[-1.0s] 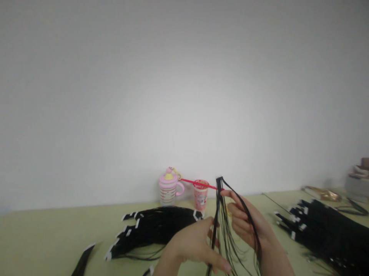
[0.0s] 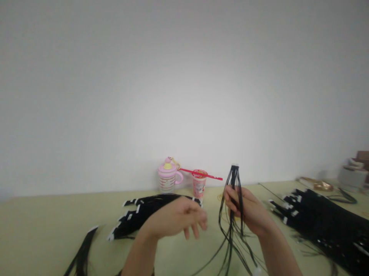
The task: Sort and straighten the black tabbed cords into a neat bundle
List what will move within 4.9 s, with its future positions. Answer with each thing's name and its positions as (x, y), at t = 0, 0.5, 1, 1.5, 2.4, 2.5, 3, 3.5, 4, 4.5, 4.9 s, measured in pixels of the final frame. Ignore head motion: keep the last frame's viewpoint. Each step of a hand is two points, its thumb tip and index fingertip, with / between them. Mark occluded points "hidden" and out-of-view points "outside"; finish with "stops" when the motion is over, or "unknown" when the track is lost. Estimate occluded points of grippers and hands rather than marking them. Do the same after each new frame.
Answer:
black cord harness with white tabs: (234, 215) (202, 237) (203, 222) (208, 212) (213, 219) (210, 237) (167, 233) outside outside outside (163, 241)
left hand: (210, 212)/(210, 225) (204, 191)/(203, 193) (202, 196)/(197, 203) (200, 192)/(200, 188) (190, 192)/(179, 220) (187, 199)/(175, 230) (160, 198)/(171, 193) (184, 210)/(192, 212) (194, 207)/(205, 207) (168, 188)/(174, 185) (140, 175)/(141, 172)
right hand: (224, 187)/(226, 201) (198, 216)/(201, 238) (211, 205)/(212, 212) (224, 187)/(222, 189) (239, 180)/(235, 182) (240, 181)/(235, 191) (200, 218)/(202, 223) (208, 261)/(219, 268) outside outside outside

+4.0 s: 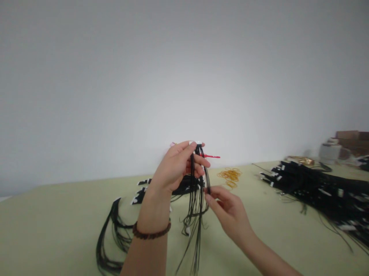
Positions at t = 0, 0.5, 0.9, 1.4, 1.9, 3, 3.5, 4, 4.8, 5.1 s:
black cord harness with white tabs: (197, 195) (191, 184) (179, 178) (175, 179) (195, 166) (207, 169) (208, 168) (191, 147) (199, 174) (196, 160)
left hand: (199, 143)/(205, 147) (181, 139)/(184, 140) (157, 141)/(158, 139) (149, 147)/(154, 144) (193, 142)/(199, 143) (202, 159)/(212, 153) (205, 156)/(195, 136) (160, 143)/(163, 142) (180, 159)/(182, 156) (183, 141)/(183, 147)
right hand: (204, 198)/(202, 196) (199, 193)/(198, 185) (210, 223)/(210, 211) (222, 181)/(216, 179) (203, 150)/(203, 154) (207, 146)/(206, 149) (219, 137)/(216, 143) (230, 135)/(234, 144) (223, 137)/(223, 146) (226, 135)/(226, 143)

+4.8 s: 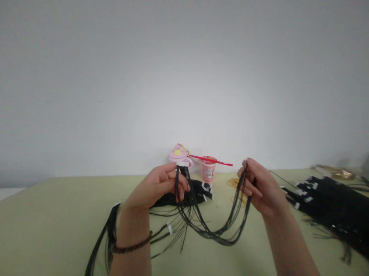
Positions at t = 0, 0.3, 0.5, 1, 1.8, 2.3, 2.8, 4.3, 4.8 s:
black cord harness with white tabs: (208, 219) (204, 189) (205, 175) (183, 204) (193, 240) (200, 262) (225, 240) (214, 208) (209, 207)
left hand: (181, 186)/(185, 182) (187, 158)/(187, 166) (179, 154)/(175, 161) (196, 156)/(206, 178) (251, 193)/(246, 213) unknown
right hand: (246, 160)/(244, 171) (252, 155)/(249, 166) (260, 156)/(262, 169) (224, 175)/(220, 185) unknown

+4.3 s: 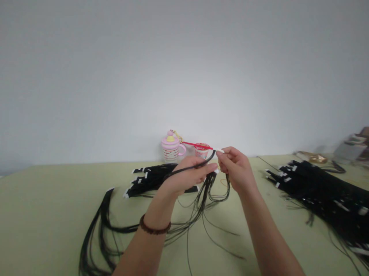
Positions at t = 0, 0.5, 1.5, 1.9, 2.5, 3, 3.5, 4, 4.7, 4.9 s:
black cord harness with white tabs: (206, 188) (203, 187) (204, 200) (200, 202) (202, 203) (202, 202) (205, 196) (207, 196) (207, 185) (209, 185)
left hand: (217, 162)/(211, 174) (211, 154)/(207, 166) (209, 165)/(204, 173) (207, 168)/(198, 177) (208, 164)/(205, 173) (203, 167)/(205, 173) (214, 168)/(210, 172) (216, 158)/(213, 166) (209, 151)/(211, 159) (209, 153)/(211, 160)
right hand: (217, 153)/(220, 156) (216, 153)/(216, 158) (208, 164)/(211, 168) (206, 168)/(207, 172) (207, 165)/(210, 167) (208, 162)/(210, 165) (209, 157)/(211, 161) (211, 156)/(213, 159) stops

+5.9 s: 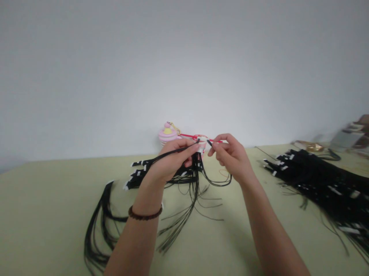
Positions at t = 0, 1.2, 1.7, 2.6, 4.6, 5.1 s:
black cord harness with white tabs: (197, 178) (208, 183) (212, 188) (220, 189) outside outside
left hand: (203, 146)/(199, 154) (213, 158)/(212, 157) (206, 149)/(207, 149) (203, 156)/(209, 150) unknown
right hand: (211, 145)/(210, 144) (215, 145)/(213, 151) (208, 148)/(207, 153) (207, 149)/(211, 158) (187, 258)/(190, 264) (162, 245)/(159, 248)

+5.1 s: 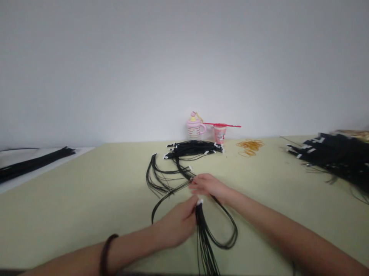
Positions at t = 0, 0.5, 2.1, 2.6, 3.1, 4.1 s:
black cord harness with white tabs: (204, 226) (206, 192) (176, 183) (169, 184) (209, 185) (217, 186)
loose-ended black cord harness with white tabs: (157, 175) (157, 175) hidden (125, 187) (127, 181) (127, 181)
short black cord set with white end tabs: (183, 170) (188, 159) (185, 163) stops
left hand: (203, 209)/(209, 213) (199, 181)/(202, 179) unknown
right hand: (192, 179)/(190, 183) (210, 158)/(210, 157) (188, 157)/(188, 162) (188, 160)/(189, 160) (220, 157)/(219, 162) (227, 163)/(226, 165)

